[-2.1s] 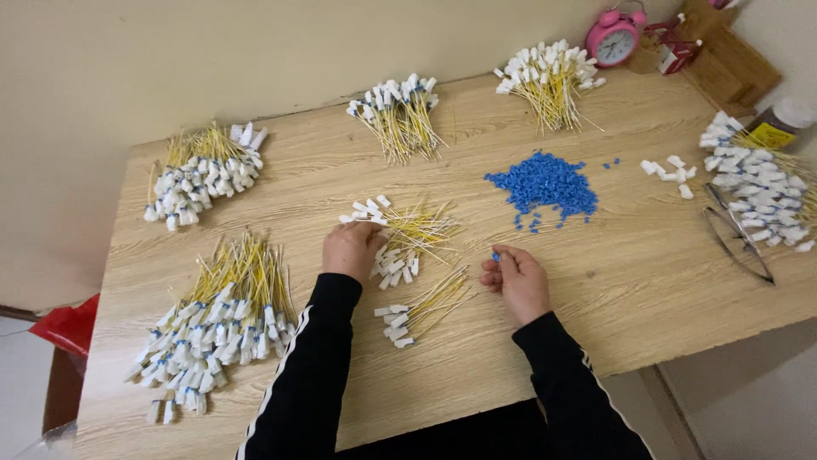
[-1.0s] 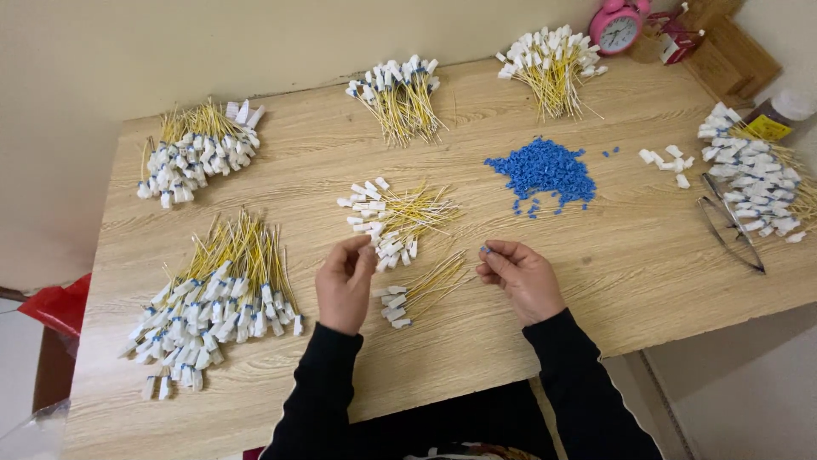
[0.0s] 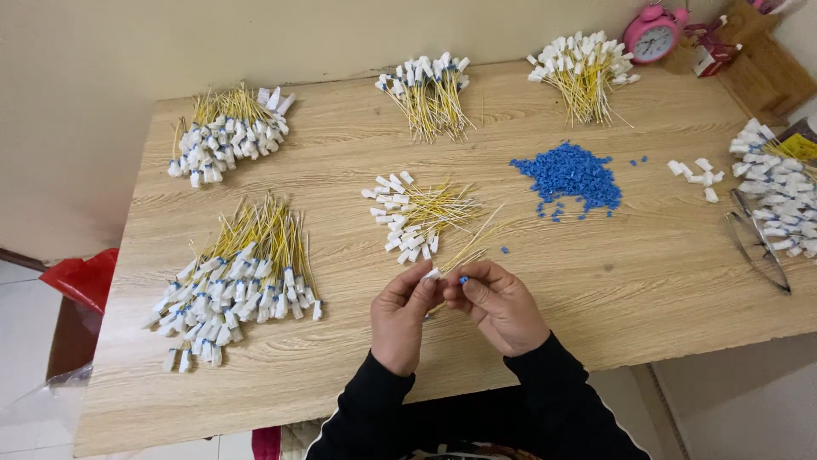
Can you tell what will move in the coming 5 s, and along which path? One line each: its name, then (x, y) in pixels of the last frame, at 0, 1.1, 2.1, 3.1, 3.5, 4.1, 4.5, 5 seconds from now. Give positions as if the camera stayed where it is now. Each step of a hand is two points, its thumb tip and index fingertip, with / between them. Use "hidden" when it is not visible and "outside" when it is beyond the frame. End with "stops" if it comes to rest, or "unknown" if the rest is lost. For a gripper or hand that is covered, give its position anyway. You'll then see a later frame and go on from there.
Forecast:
yellow wire with white connector: (460, 252) (459, 252) (453, 260) (440, 275) hidden hidden hidden hidden
small blue plastic clip: (463, 280) (452, 272) (437, 275) hidden hidden hidden hidden hidden
yellow wire with white connector: hidden hidden hidden hidden hidden (414, 251) (426, 271) (428, 276)
small blue plastic clip: (504, 249) (504, 249) (504, 249) hidden hidden (470, 250) (443, 266) (445, 270)
left hand: (430, 281)/(429, 263) (450, 291)/(446, 274) (438, 277)/(437, 261) (419, 285)/(420, 273) (418, 250)/(413, 236) (401, 243)/(408, 243) (412, 271)/(421, 265) (411, 273)/(427, 271)
right hand: (466, 283)/(463, 270) (460, 275)/(455, 267) (444, 302)/(440, 261) (499, 248)/(506, 247) (518, 250)/(521, 250) (472, 258)/(472, 247) (445, 271)/(441, 258) (447, 273)/(441, 259)

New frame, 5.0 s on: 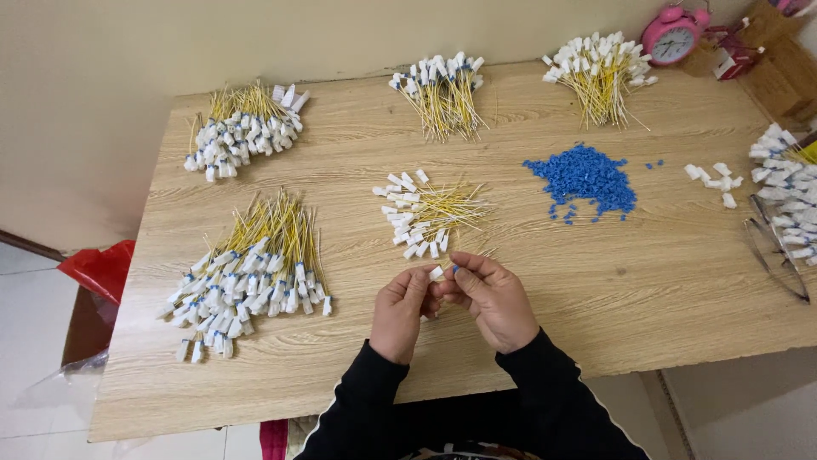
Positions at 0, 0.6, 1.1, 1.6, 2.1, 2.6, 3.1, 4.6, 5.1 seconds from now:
yellow wire with white connector: (438, 275) (442, 274) (443, 275) (447, 273) (451, 269) (457, 266) hidden hidden hidden
small blue plastic clip: (456, 268) (457, 272) (456, 272) (450, 270) (445, 278) (432, 269) hidden hidden hidden
yellow wire with white connector: hidden hidden hidden hidden hidden hidden (420, 223) (446, 267) (450, 259)
left hand: (422, 271)/(437, 269) (426, 270)/(440, 268) (429, 275)/(441, 270) (434, 280)/(445, 270) (436, 279)/(446, 270) (419, 270)/(424, 265) (398, 237)/(397, 224) (447, 281)/(448, 262) (437, 274)/(442, 255)
right hand: (457, 271)/(452, 258) (461, 276)/(455, 263) (461, 276)/(452, 267) (455, 272)/(448, 265) (455, 283)/(447, 264) (533, 237)/(535, 224) (547, 220)/(556, 218) (453, 259)/(450, 253) (458, 273)/(444, 255)

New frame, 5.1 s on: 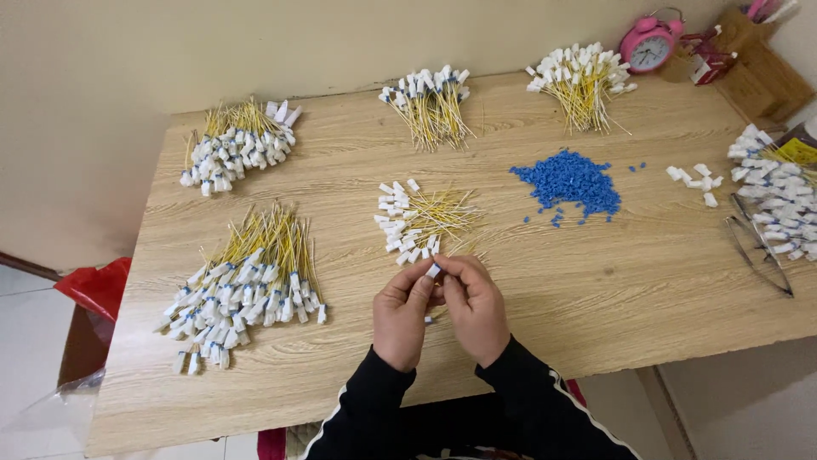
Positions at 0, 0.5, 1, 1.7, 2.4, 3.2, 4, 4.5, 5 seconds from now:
yellow wire with white connector: hidden hidden hidden (422, 223) (419, 234) (443, 240) (447, 245) (460, 246) (448, 273)
left hand: (429, 278)/(433, 260) (427, 271)/(431, 259) (395, 258)/(396, 246) (397, 236)/(396, 224) (398, 251)/(391, 239) (441, 271)/(429, 251) (441, 277)/(431, 257) (445, 276)/(439, 252) (423, 291)/(422, 279)
right hand: (448, 276)/(434, 259) (474, 255)/(473, 244) (523, 217)/(531, 224) (485, 251)/(488, 241) (433, 259)/(430, 253) (441, 249)/(438, 244) (449, 269)/(438, 249) (455, 276)/(444, 259) (537, 202)/(548, 207)

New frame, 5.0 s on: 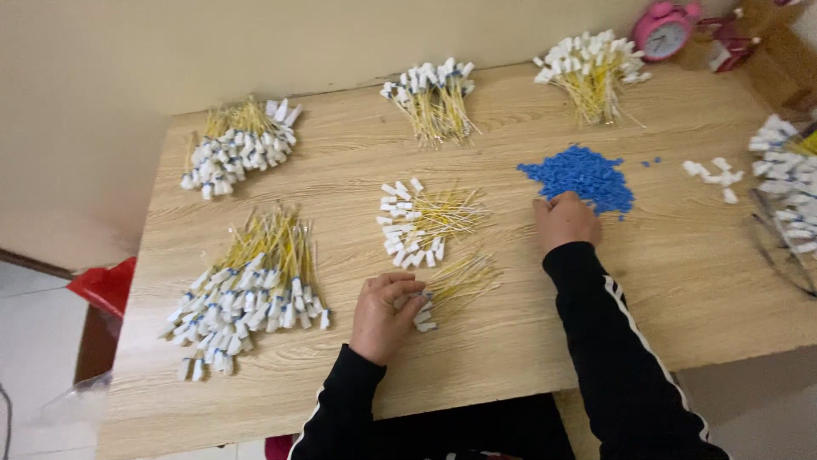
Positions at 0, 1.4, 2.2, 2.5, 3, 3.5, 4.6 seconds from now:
yellow wire with white connector: hidden (424, 245) (438, 276) (442, 269) (452, 269) (451, 280) hidden
left hand: (424, 298)/(422, 286) (403, 261)/(415, 247) (438, 289)/(443, 261) (430, 287)/(437, 263) (439, 291)/(443, 269) (428, 294)/(426, 276) (388, 215)/(391, 206)
right hand: (543, 202)/(555, 207) (486, 238)/(487, 238) (441, 273)/(438, 261) (443, 284)/(434, 266) (449, 288)/(438, 270) (568, 227)/(574, 224) (475, 247)/(476, 235)

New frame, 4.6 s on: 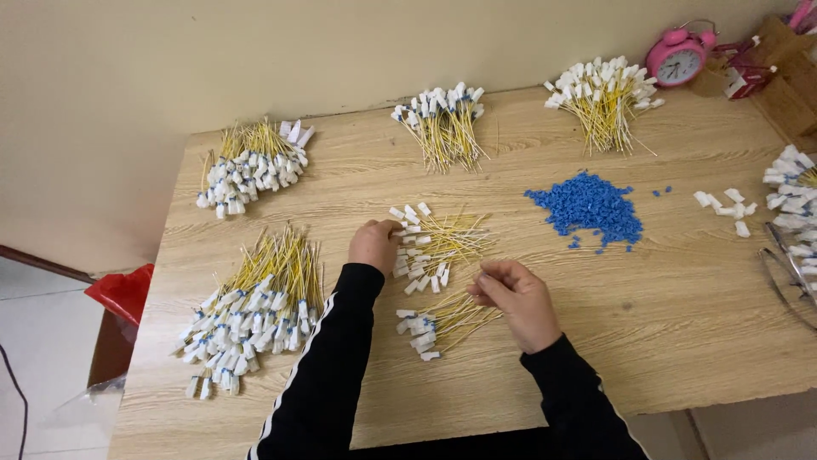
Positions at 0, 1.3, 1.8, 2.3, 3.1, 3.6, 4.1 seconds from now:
yellow wire with white connector: (424, 231) (449, 254) (459, 268) (459, 265) (459, 261) (468, 267) (453, 297)
small blue plastic clip: (483, 275) (436, 279) (440, 289) (440, 277) (440, 273) (445, 281) hidden
left hand: (396, 238)/(400, 229) (425, 294)/(421, 279) (437, 304)/(435, 289) (436, 293)/(434, 283) (433, 285)/(435, 277) (435, 294)/(435, 284) (423, 308)/(427, 298)
right hand: (481, 279)/(483, 267) (440, 285)/(442, 269) (446, 292)/(442, 281) (448, 292)/(442, 276) (447, 282)/(444, 268) (459, 292)/(449, 274) (566, 247)/(566, 239)

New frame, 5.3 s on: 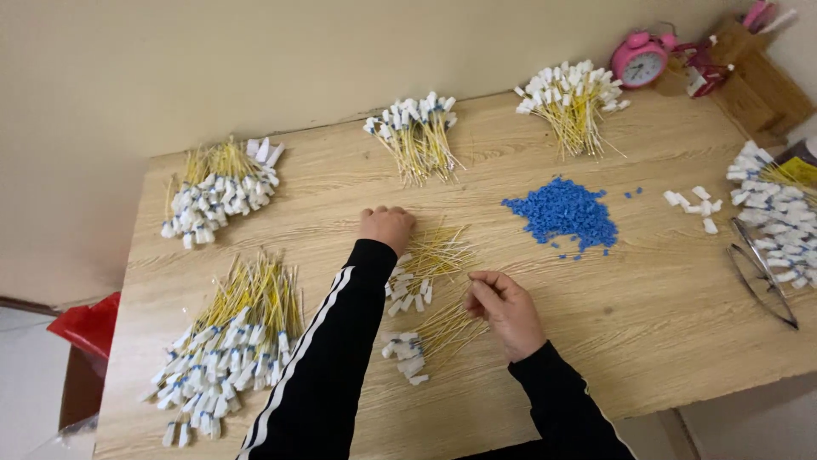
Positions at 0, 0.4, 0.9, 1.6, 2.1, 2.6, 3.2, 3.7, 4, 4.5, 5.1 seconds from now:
yellow wire with white connector: hidden (421, 228) (406, 251) (418, 267) (444, 255) (445, 257) (439, 286) (434, 321) hidden hidden hidden
small blue plastic clip: (470, 279) (469, 274) (456, 287) (438, 285) (423, 283) (425, 285) hidden hidden hidden hidden hidden
yellow wire with white connector: hidden hidden hidden hidden hidden hidden hidden hidden (408, 261) (417, 257) (456, 255)
small blue plastic clip: hidden hidden hidden hidden hidden hidden hidden hidden hidden (502, 272) (436, 281)
left hand: (403, 230)/(411, 227) (401, 230)/(403, 224) (395, 254)/(399, 246) (410, 274)/(403, 260) (424, 296)/(420, 277) (423, 296)/(421, 280) (418, 300)/(417, 289) (410, 335)/(409, 314) (384, 265)/(386, 250) (387, 264)/(388, 253) (438, 295)/(438, 280)
right hand: (475, 285)/(471, 278) (472, 279)/(468, 266) (462, 288)/(456, 281) (432, 283)/(430, 280) (433, 281)/(432, 277) (432, 294)/(422, 281) (503, 274)/(504, 255) (559, 246)/(565, 245) (555, 242)/(564, 244) (507, 273)/(504, 263) (442, 280)/(440, 276)

